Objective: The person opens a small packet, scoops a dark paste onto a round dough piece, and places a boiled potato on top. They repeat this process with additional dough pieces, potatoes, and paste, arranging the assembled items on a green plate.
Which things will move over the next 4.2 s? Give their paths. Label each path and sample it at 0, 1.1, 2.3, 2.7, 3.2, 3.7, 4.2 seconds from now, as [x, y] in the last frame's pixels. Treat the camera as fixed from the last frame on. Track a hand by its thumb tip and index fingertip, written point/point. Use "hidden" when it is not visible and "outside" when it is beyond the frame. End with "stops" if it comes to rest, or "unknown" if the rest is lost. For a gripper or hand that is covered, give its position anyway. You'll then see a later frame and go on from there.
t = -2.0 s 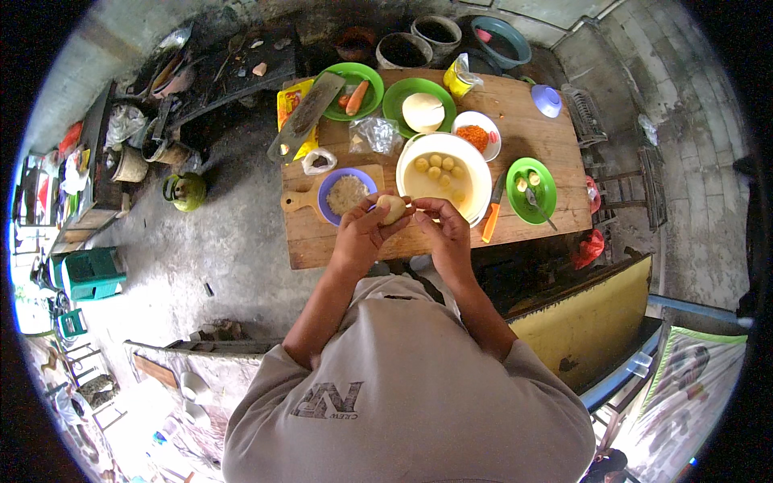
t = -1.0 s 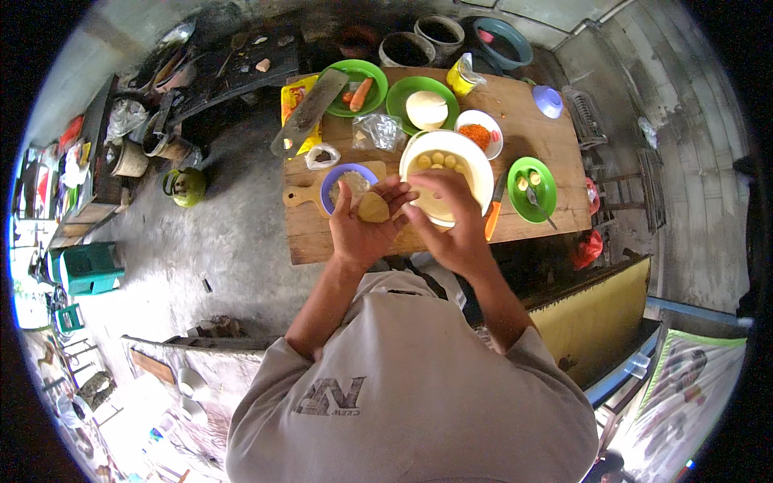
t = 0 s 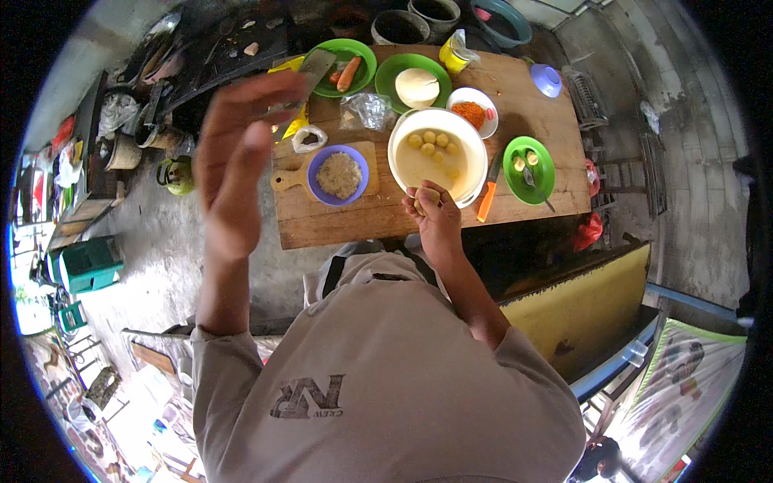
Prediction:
flattened yellow dough piece: [429, 198] [400, 194] [385, 204] [378, 201] [377, 196] [389, 192] [391, 183]
left hand: [267, 133]/[285, 87] [384, 172]/[412, 189] [382, 177]/[400, 185] [384, 181]/[393, 174] [360, 168]/[385, 176] [375, 174]/[397, 171] [374, 170]/[406, 161]
right hand: [421, 191]/[422, 181] [400, 208]/[398, 184] [390, 219]/[390, 183] [418, 199]/[414, 179] [387, 232]/[386, 207] [400, 211]/[398, 193] [402, 195]/[404, 184]

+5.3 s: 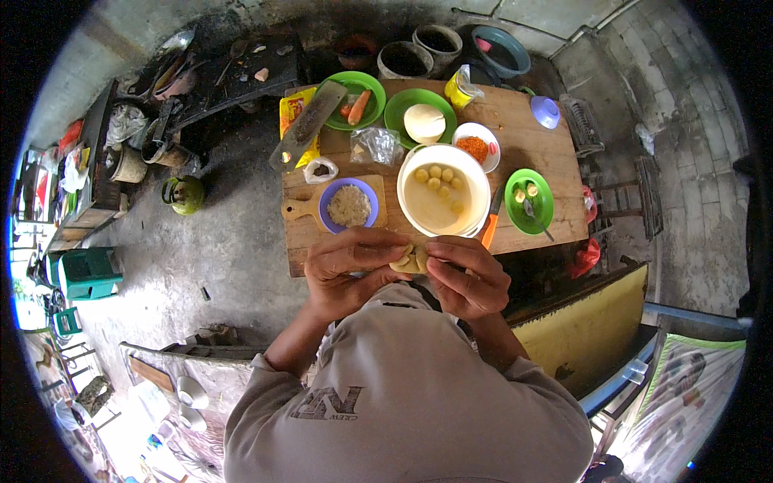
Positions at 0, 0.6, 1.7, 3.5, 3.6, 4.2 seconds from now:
flattened yellow dough piece: [409, 258] [420, 232] [411, 241] [421, 237] [422, 239] [437, 232]
left hand: [403, 272]/[402, 254] [413, 249]/[406, 206] [407, 243]/[412, 225] [415, 240]/[415, 222] [415, 241]/[415, 223] [408, 226]/[417, 220]
right hand: [425, 268]/[429, 260] [428, 255]/[429, 242] [421, 256]/[418, 242] [433, 242]/[429, 232] [433, 244]/[430, 234] [458, 226]/[445, 214]

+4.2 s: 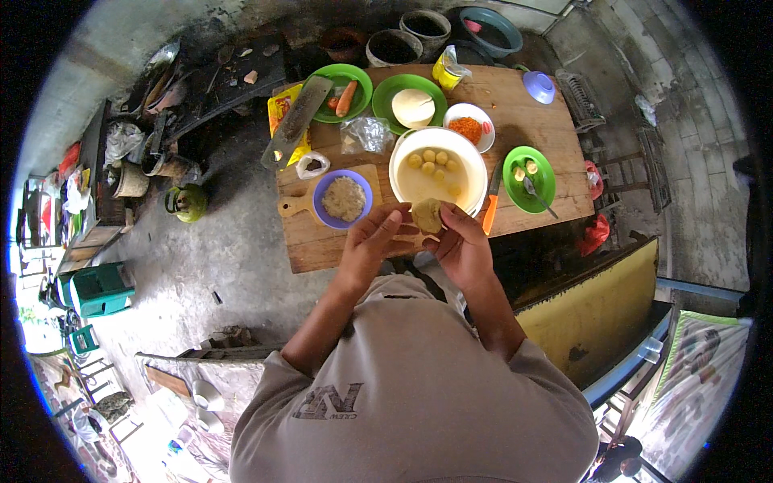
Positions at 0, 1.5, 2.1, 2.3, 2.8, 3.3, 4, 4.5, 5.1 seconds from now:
flattened yellow dough piece: [428, 216] [437, 220] [454, 190] [459, 186] [491, 188] [508, 181] [468, 188] [458, 170] [461, 180]
right hand: [449, 208]/[435, 197] [442, 217]/[434, 206] [457, 205]/[459, 173] [471, 206]/[470, 175] [502, 192]/[499, 178] [513, 185]/[519, 159] [498, 192]/[500, 175] [497, 186]/[510, 150] [472, 227]/[483, 157]

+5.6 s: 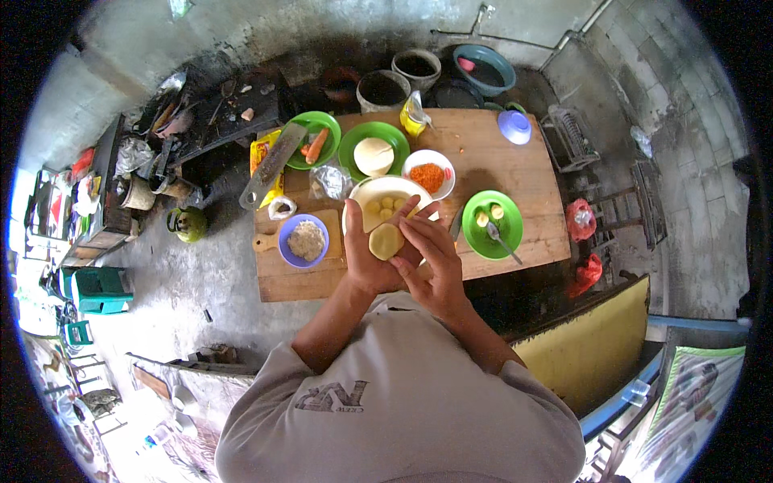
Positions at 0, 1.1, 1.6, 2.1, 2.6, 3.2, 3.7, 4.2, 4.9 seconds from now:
flattened yellow dough piece: [385, 242] [404, 239] [398, 239] [389, 257] [395, 257] [407, 252] [412, 254] [419, 256] [466, 228]
left hand: [344, 201]/[421, 195] [395, 241]/[395, 236] [394, 244]/[394, 235] [386, 256]/[389, 247] [387, 261]/[386, 250] [404, 258]/[402, 244] [410, 262]/[409, 245] [426, 259]/[422, 249] [468, 226]/[460, 223]
right hand: [397, 257]/[404, 222] [402, 247]/[410, 235] [406, 244]/[408, 234] [399, 265]/[401, 253] [402, 260]/[404, 251] [416, 252]/[417, 243] [418, 257]/[418, 249] [485, 254]/[497, 242] [515, 251]/[516, 245]

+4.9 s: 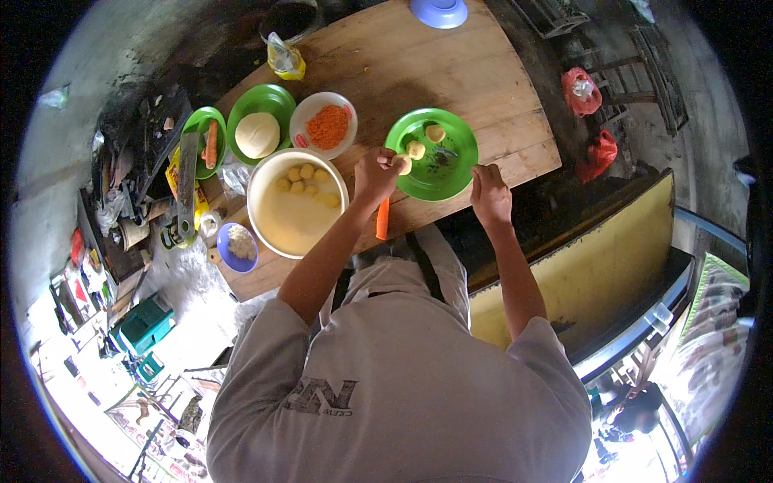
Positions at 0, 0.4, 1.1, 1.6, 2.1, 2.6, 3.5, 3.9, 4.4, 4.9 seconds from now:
flattened yellow dough piece: [401, 164] [391, 166] [392, 173] hidden hidden hidden [366, 165] [379, 197] [384, 214] [400, 179]
metal spoon: [457, 162] [454, 172] [448, 171] [458, 141] [468, 139] [457, 163] [439, 165] [429, 140] [427, 138] [443, 148]
small yellow dough ball: [415, 150] [415, 150] [415, 150] [415, 149] [417, 154] [412, 159] [346, 174] [357, 206] [362, 221] [382, 181]
left hand: [402, 163]/[394, 158] [391, 161]/[389, 159] [392, 167]/[392, 165] [413, 164]/[405, 155] [418, 166]/[415, 147] [413, 168]/[408, 155] [369, 166]/[359, 166] [383, 202]/[371, 195] [389, 220]/[377, 209] [405, 182]/[394, 175]
right hand: [477, 177]/[476, 169] [478, 186]/[473, 176] [476, 176]/[469, 166] [485, 158]/[483, 153] [486, 164]/[486, 159] [479, 179]/[477, 174] [450, 160]/[444, 154] [449, 161]/[443, 151] [457, 161]/[449, 148] [468, 175]/[463, 158]

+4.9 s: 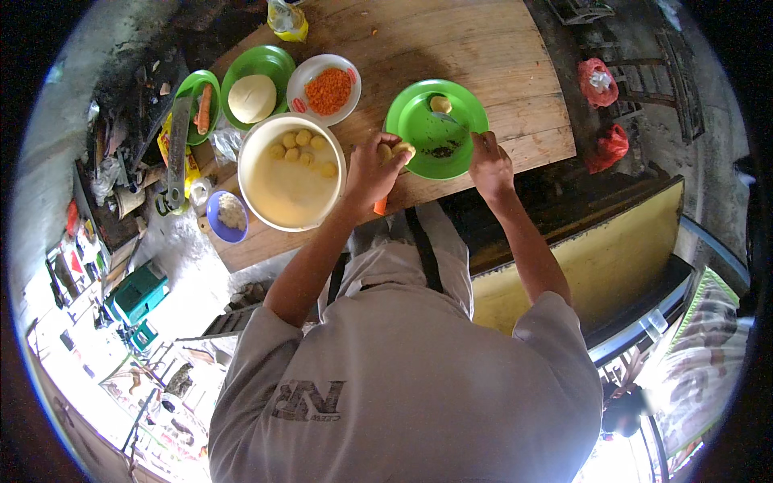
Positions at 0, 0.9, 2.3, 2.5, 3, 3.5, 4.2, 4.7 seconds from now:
flattened yellow dough piece: [403, 151] [416, 98] [436, 113] [430, 110] hidden hidden hidden hidden
metal spoon: [453, 122] [453, 132] [474, 117] [473, 116] [438, 129] [433, 129] [437, 97] [460, 106]
left hand: [409, 155]/[397, 147] [417, 99]/[413, 91] [442, 115]/[433, 90] [434, 113]/[428, 92] [403, 107]/[391, 109] [395, 105]/[384, 109] [398, 106]/[388, 112] [405, 102]/[393, 107]
right hand: [477, 153]/[474, 135] [484, 148]/[479, 140] [490, 140]/[489, 136] [486, 143]/[487, 135] [466, 142]/[460, 130] [465, 137]/[458, 126] [464, 114]/[464, 110] [488, 123]/[486, 117]

